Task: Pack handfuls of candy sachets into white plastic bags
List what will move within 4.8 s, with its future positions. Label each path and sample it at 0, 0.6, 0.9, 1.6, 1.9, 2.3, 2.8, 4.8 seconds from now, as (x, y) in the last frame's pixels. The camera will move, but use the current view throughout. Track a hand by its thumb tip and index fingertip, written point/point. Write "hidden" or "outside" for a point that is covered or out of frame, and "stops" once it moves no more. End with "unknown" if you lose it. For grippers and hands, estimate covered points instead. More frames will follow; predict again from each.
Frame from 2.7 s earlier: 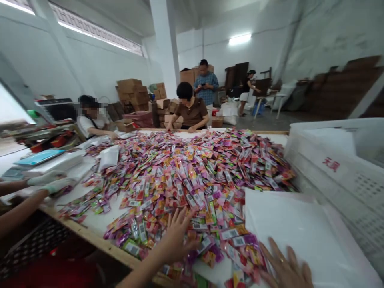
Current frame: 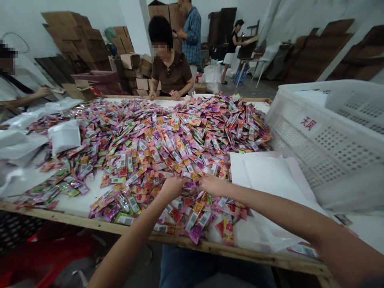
handful of mixed candy sachets: (197, 186) (204, 190) (220, 188) (199, 169) (209, 166) (220, 171) (219, 175) (219, 163)
left hand: (181, 188)/(188, 185) (197, 202)/(192, 194) (188, 192)/(185, 189) (191, 206)/(183, 203) (193, 225)/(200, 217) (169, 200)/(170, 192) (169, 200)/(172, 196) (189, 207)/(194, 201)
right hand: (207, 189)/(203, 192) (210, 195)/(209, 197) (218, 189)/(214, 188) (194, 170)/(200, 168) (205, 171)/(205, 163) (211, 177)/(216, 175) (212, 181)/(213, 179) (216, 171)/(219, 170)

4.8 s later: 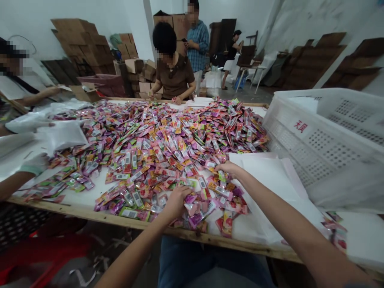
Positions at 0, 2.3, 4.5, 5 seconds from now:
white plastic bag: (265, 176) (265, 176) (265, 176) (257, 178)
handful of mixed candy sachets: (218, 162) (230, 146) (276, 223) (298, 182)
left hand: (190, 202)/(194, 197) (194, 145)/(198, 145) (271, 251)/(269, 207) (280, 220)/(277, 208)
right hand: (216, 169)/(218, 169) (233, 154)/(228, 148) (271, 250)/(257, 218) (299, 192)/(304, 176)

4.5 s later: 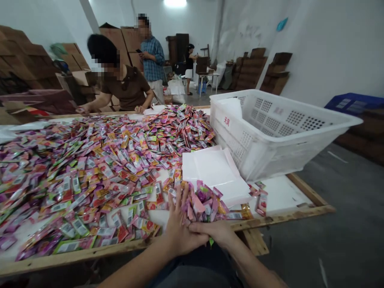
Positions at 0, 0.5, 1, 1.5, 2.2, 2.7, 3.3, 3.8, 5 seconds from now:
white plastic bag: (205, 170) (203, 170) (200, 170) (183, 170) (177, 169) (179, 167) (182, 164) stops
handful of mixed candy sachets: (203, 205) (227, 166) (221, 169) (214, 173) (198, 189) (199, 190) (199, 186) hidden (196, 185)
left hand: (204, 231)/(200, 193) (221, 201)/(220, 192) (216, 189)/(218, 188) (195, 192)/(196, 189) (193, 181)/(198, 181) (194, 183)/(197, 176) (192, 183)/(196, 177) (196, 181)/(199, 180) (190, 183)/(190, 183)
right hand: (189, 229)/(188, 206) (227, 174)/(231, 160) unknown

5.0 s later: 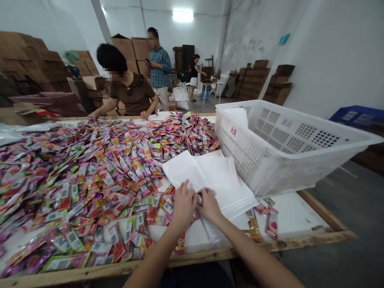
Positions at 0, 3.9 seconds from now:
right hand: (196, 203)/(198, 196) outside

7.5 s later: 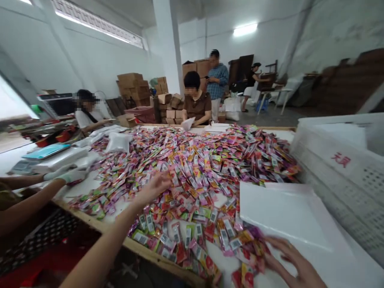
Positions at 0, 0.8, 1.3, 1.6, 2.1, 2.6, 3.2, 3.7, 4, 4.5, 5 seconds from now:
handful of mostly purple candy sachets: hidden hidden hidden hidden (202, 212) (183, 209) (195, 187) (198, 194) (192, 179) (210, 178) (207, 177)
handful of pink and green candy sachets: hidden hidden hidden hidden hidden (249, 196) (250, 194) (253, 209) (269, 214) (241, 210) (241, 191)
left hand: (169, 177)/(168, 167) (205, 191)/(198, 180) (205, 223)/(206, 216) (202, 226)/(207, 212) (204, 217)/(198, 213) (190, 211)/(189, 212) (198, 192)/(199, 191) (199, 200)/(195, 196) (195, 183)/(194, 180) (210, 180)/(213, 180) (206, 185)/(206, 177)

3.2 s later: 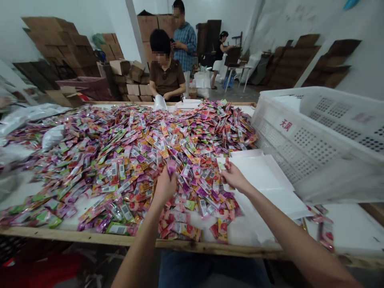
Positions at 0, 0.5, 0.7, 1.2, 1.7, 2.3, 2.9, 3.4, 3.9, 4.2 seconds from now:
handful of mostly purple candy sachets: (172, 167) (176, 173) (168, 160) (186, 156) (183, 156) (189, 168) (182, 150) (190, 154) (187, 151) (192, 155)
handful of pink and green candy sachets: (223, 164) (225, 176) (238, 177) (216, 178) (215, 163) (200, 170) (221, 160) (220, 158) (225, 156) (235, 169)
left hand: (176, 171)/(177, 170) (177, 179)/(173, 176) (172, 163)/(170, 160) (186, 158)/(189, 158) (183, 163)/(183, 156) (186, 173)/(189, 168) (190, 155)/(187, 157) (190, 160)/(188, 158) (189, 156)/(190, 154) (197, 163)/(192, 159)
right hand: (217, 172)/(217, 170) (217, 181)/(221, 184) (231, 180)/(234, 180) (215, 182)/(216, 176) (209, 166)/(208, 166) (196, 174)/(200, 174) (214, 166)/(214, 164) (212, 162)/(215, 164) (217, 159)/(219, 158) (227, 174)/(224, 170)

